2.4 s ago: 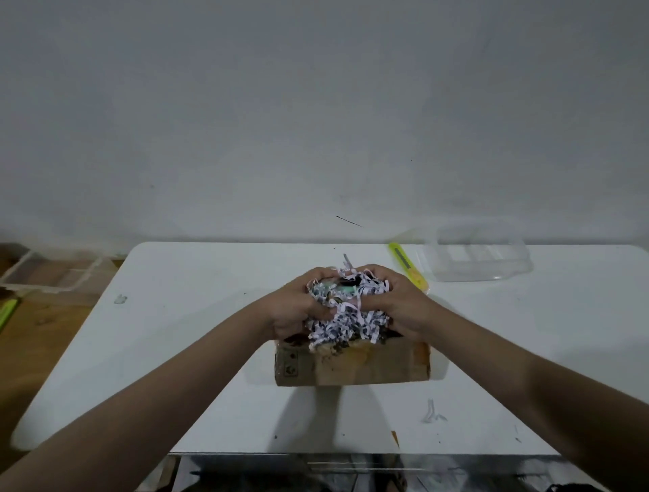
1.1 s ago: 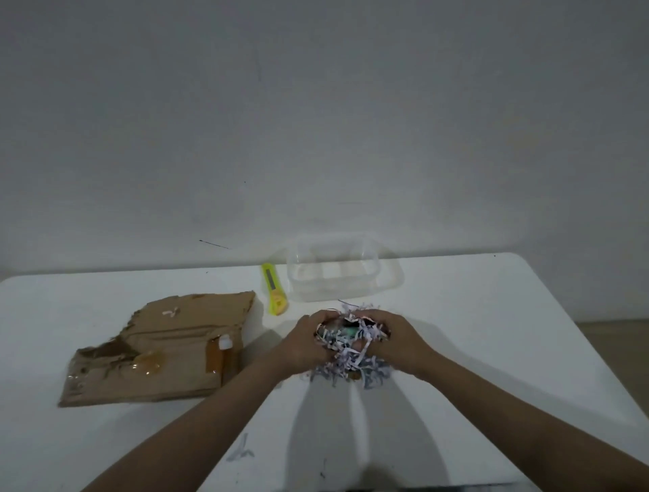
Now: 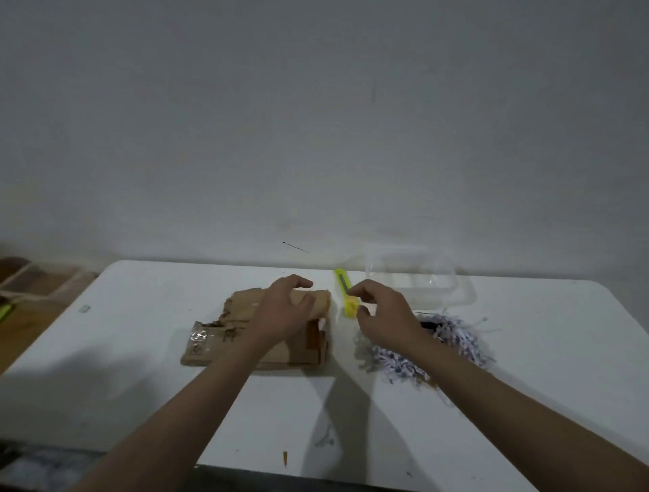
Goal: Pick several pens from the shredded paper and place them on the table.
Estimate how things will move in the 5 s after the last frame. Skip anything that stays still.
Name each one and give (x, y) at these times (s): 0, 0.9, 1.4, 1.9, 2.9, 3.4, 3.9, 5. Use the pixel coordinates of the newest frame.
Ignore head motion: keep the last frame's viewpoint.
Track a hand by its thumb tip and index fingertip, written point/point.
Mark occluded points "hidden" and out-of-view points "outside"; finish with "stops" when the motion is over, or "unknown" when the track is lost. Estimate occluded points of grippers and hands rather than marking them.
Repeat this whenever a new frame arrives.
brown cardboard box: (259, 333) (250, 347) (237, 353) stops
left hand: (312, 292)/(312, 283) (227, 369)/(222, 311) (227, 374)/(218, 316) (224, 367)/(219, 320) (222, 368)/(217, 321) (222, 370)/(217, 322) (222, 370)/(217, 322) (218, 370)/(212, 320)
right hand: (361, 308)/(348, 295) (275, 363)/(284, 339) (275, 359)/(278, 344) (280, 370)/(273, 362) (250, 361)/(253, 363) (321, 321)/(329, 318) (349, 309)/(347, 309) (256, 364)/(243, 363)

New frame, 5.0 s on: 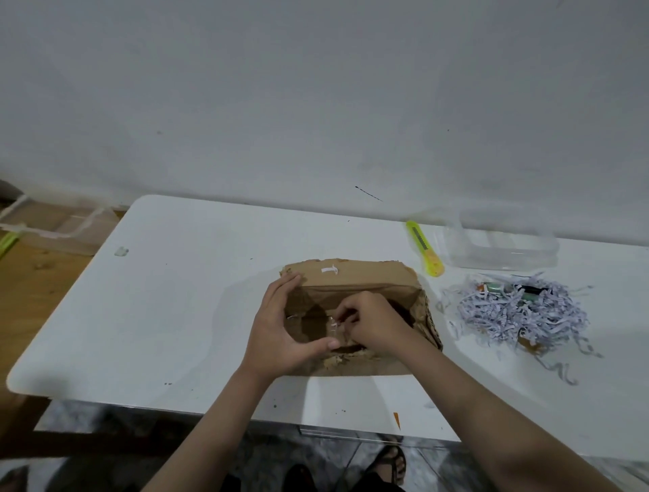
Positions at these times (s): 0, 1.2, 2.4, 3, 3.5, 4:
left hand: (341, 336)/(306, 275) (343, 338)/(308, 277) (342, 336)/(308, 275) (343, 346)/(305, 275) (324, 356)/(299, 272) (321, 355)/(294, 273)
right hand: (351, 324)/(334, 322) (331, 319)/(327, 323) (352, 286)/(345, 284) (324, 323)/(311, 327) (310, 324)/(298, 317) (310, 324)/(306, 323)

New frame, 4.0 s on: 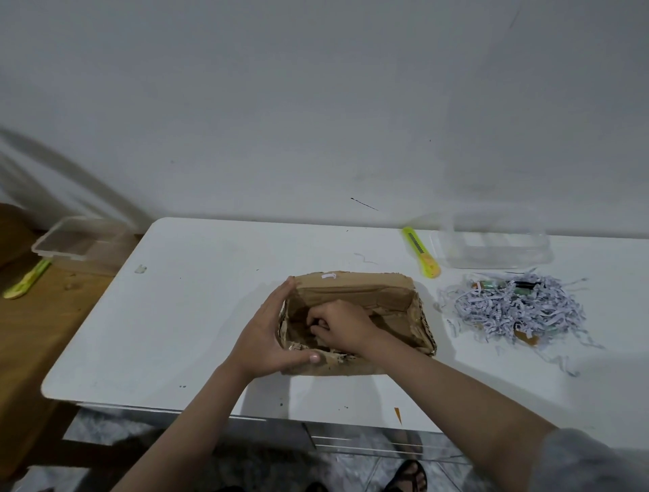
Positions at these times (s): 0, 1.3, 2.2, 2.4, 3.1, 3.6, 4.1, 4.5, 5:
brown cardboard box: (355, 323) (349, 302) (296, 284) (301, 284) (340, 283) stops
clump of shredded white paper: (516, 308) (516, 308) (516, 308) (516, 308) (516, 308) (527, 308) (522, 312) (524, 313) (503, 317)
left hand: (321, 352)/(294, 279) (316, 331)/(298, 262) (261, 318)/(246, 252) (267, 320)/(253, 252) (391, 272)/(374, 227) (523, 312)/(530, 298) (521, 312)/(515, 294) (525, 320)/(516, 301) (502, 330)/(477, 296)
right hand: (312, 327)/(308, 326) (487, 281)/(478, 277) (371, 271)/(358, 266) (381, 273)/(370, 275) (513, 291)/(505, 278) (552, 306)/(542, 294) (553, 307)/(542, 293) (574, 310)/(565, 302) (535, 321)/(530, 313)

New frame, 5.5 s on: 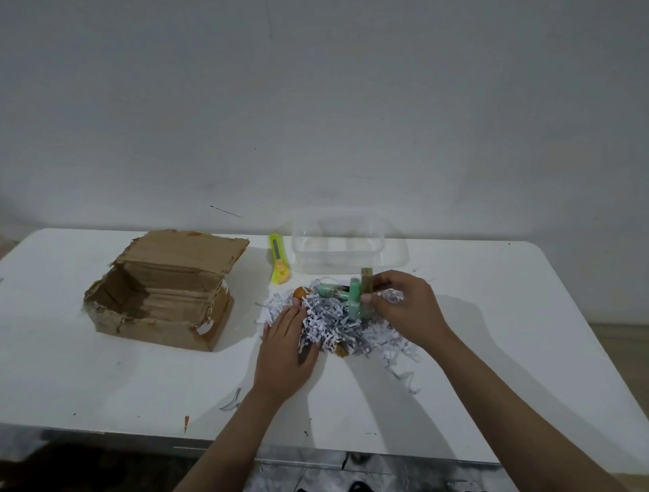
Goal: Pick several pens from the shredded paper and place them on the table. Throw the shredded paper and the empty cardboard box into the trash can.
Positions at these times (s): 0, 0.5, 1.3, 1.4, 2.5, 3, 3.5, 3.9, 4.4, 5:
clump of shredded white paper: (335, 322) (351, 319) (340, 319) (338, 321) (339, 332) (347, 325) (353, 327) (340, 326) (339, 307) (377, 304)
gold pen with green highlighter: (361, 294) (455, 283) (482, 296) stops
black pen with green highlighter: (334, 290) (334, 290) (334, 290) (334, 290) (335, 288) (439, 280) (450, 306) (456, 309) stops
left hand: (317, 339)/(306, 303) (317, 338)/(306, 303) (322, 340)/(306, 302) (328, 345)/(309, 301) (328, 334)/(319, 312) (328, 335)/(318, 310) (326, 339)/(324, 310) (303, 315)/(280, 286) (326, 301)/(327, 284) (355, 296)/(366, 281)
right hand: (362, 297)/(364, 286) (454, 271)/(461, 275) (371, 306)/(367, 293) (365, 317)/(359, 312) (332, 294)/(340, 282) (435, 285)/(444, 276) (458, 317)/(462, 306) (377, 327)/(400, 283) (351, 298)/(345, 283) (401, 299)/(395, 285)

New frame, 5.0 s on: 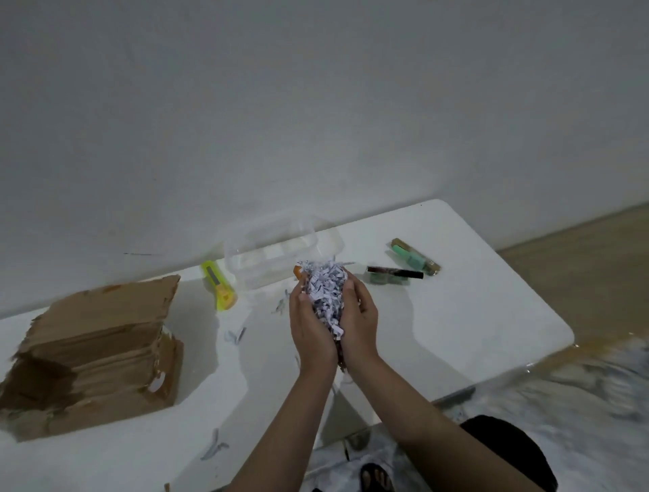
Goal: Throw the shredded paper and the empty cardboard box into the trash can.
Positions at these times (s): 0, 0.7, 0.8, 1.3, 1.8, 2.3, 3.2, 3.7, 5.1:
clump of shredded white paper: (326, 294) (541, 455) (552, 477) (521, 481) (479, 473) stops
left hand: (302, 294)/(309, 276) (544, 457)/(554, 444) (568, 475)/(570, 462) (552, 465)/(550, 467) (522, 445)/(504, 460) (564, 440)/(560, 451) (209, 433)/(162, 443) (263, 352)/(223, 349) (204, 419)/(201, 411)
right hand: (345, 282)/(336, 271) outside/(613, 488) outside outside/(575, 488) outside (620, 483)/(594, 479) (299, 378)/(311, 346) (294, 316)/(309, 282) (234, 384)/(245, 352)

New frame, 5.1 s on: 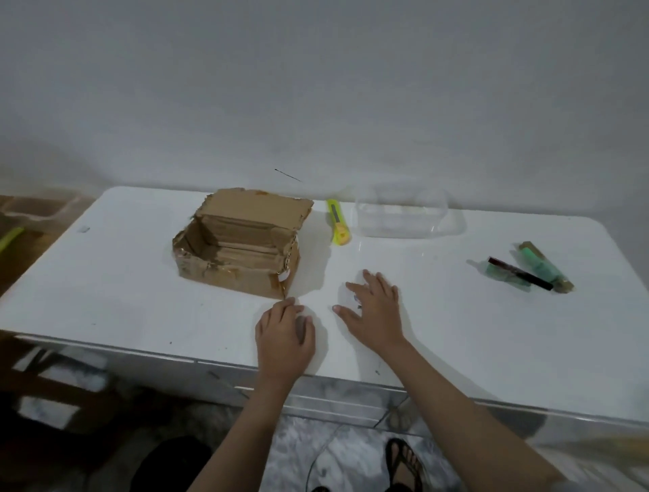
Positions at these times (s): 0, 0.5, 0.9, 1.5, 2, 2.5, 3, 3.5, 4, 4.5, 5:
brown cardboard box: (240, 244) (240, 244) (240, 244) (240, 244) (240, 244) (240, 244) (240, 244) (240, 244) (240, 244) (261, 243) (321, 252)
left hand: (306, 320)/(302, 313) (307, 321)/(302, 312) (331, 327)/(319, 316) (577, 374)/(561, 343) (581, 377)/(559, 344) (580, 377)/(560, 345) (583, 369)/(559, 337) (401, 252)/(398, 245) (226, 224)/(198, 216) (199, 209)/(183, 217) (246, 196)/(273, 201)
right hand: (334, 305)/(347, 285) (379, 323)/(393, 349) (475, 326)/(493, 359) outside outside outside outside (486, 247)/(484, 243) (287, 238)/(293, 221) (273, 238)/(316, 205) (391, 213)/(378, 222)

